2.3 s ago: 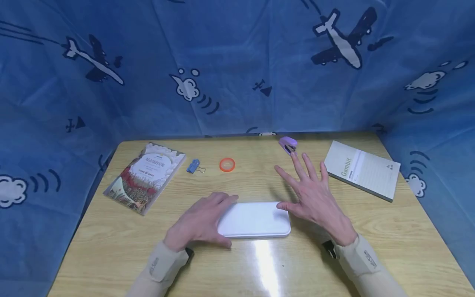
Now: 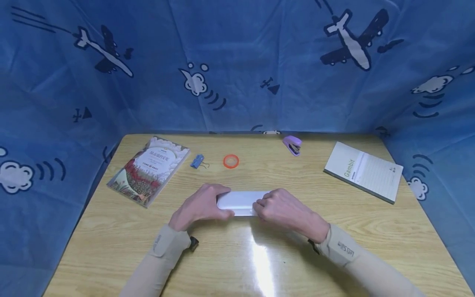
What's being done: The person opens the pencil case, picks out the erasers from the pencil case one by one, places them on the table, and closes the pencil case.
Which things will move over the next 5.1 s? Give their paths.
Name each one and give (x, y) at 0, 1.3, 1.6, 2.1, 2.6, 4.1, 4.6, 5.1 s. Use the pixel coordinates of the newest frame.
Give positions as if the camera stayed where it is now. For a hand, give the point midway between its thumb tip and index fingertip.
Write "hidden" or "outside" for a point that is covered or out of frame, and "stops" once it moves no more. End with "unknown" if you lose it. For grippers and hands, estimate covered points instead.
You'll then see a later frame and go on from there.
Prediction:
white eraser: hidden (233, 205) (233, 205) (233, 205) (233, 205) (232, 205) (232, 205) (271, 194)
left hand: (232, 205) (226, 196) (225, 196) (224, 195) (230, 198) (229, 199) unknown
right hand: (264, 206) (260, 198) (258, 185) (259, 173) (259, 166) (237, 203) (239, 201) (276, 190)

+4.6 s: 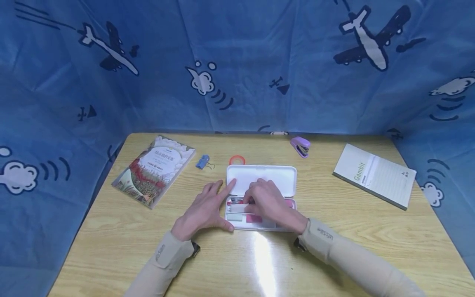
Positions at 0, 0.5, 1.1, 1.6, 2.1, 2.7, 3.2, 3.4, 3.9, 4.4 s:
white eraser: (238, 208) (279, 197) (323, 200) (317, 200) stops
right hand: (245, 204) (284, 193) (326, 195) (320, 196) (319, 194) (292, 192) (267, 205) stops

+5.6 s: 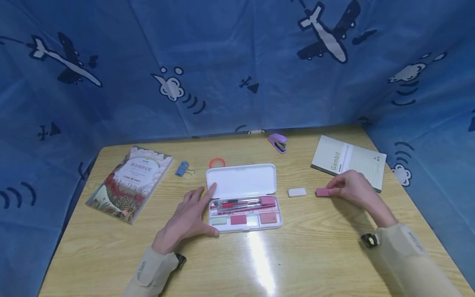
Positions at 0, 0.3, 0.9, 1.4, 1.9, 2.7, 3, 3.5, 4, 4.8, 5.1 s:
pink eraser: (267, 200) (267, 200) (267, 200) (267, 200) (267, 200) (267, 200) (267, 200) (266, 201) (270, 199) (300, 206) (302, 209)
right hand: (323, 189) (320, 188) (320, 187) (318, 186) (319, 186) (271, 199) (267, 199) (263, 199) (266, 197) (300, 203) (301, 206)

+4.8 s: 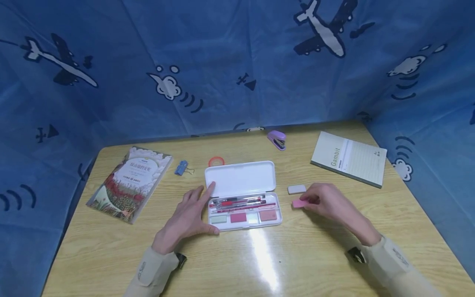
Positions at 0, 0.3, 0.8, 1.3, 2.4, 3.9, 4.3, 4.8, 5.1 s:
pale green eraser: (218, 219) (218, 219) (218, 219) (218, 219) (218, 219) (219, 219) (220, 218) (226, 216) (247, 209)
right hand: (299, 200) (301, 203) (300, 203) (299, 203) (224, 215) (225, 216) (224, 218) (228, 213) (250, 204)

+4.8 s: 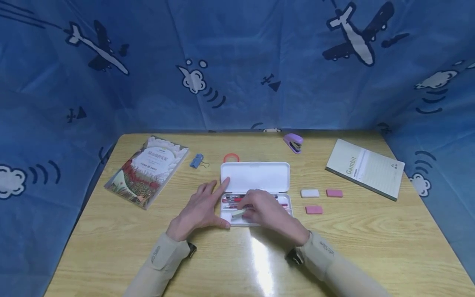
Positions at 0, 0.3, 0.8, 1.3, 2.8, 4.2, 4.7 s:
pale green eraser: (239, 213) (260, 208) (331, 211) (345, 214) (343, 210) stops
deep pink eraser: (250, 215) (250, 215) (250, 215) (250, 215) (250, 215) (257, 210) (289, 214)
right hand: (240, 210) (263, 203) (329, 208) (343, 210) (265, 208) (260, 209) (291, 212)

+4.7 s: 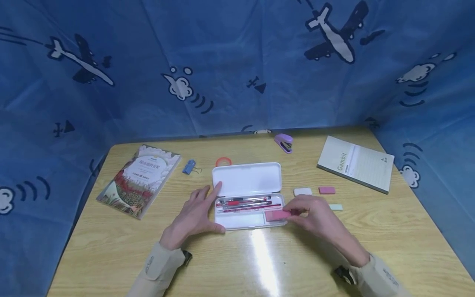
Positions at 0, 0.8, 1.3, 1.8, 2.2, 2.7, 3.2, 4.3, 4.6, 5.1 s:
deep pink eraser: (281, 214) (316, 226) (314, 226) hidden hidden hidden hidden (314, 225) stops
salmon pink eraser: (272, 217) (272, 217) (272, 217) (272, 217) (272, 217) (272, 214) (271, 212) (296, 208) (317, 212) (341, 223)
right hand: (283, 212) (315, 223) (314, 222) (292, 213) (279, 215) (279, 215) (275, 211) (299, 203) (320, 210) (342, 219)

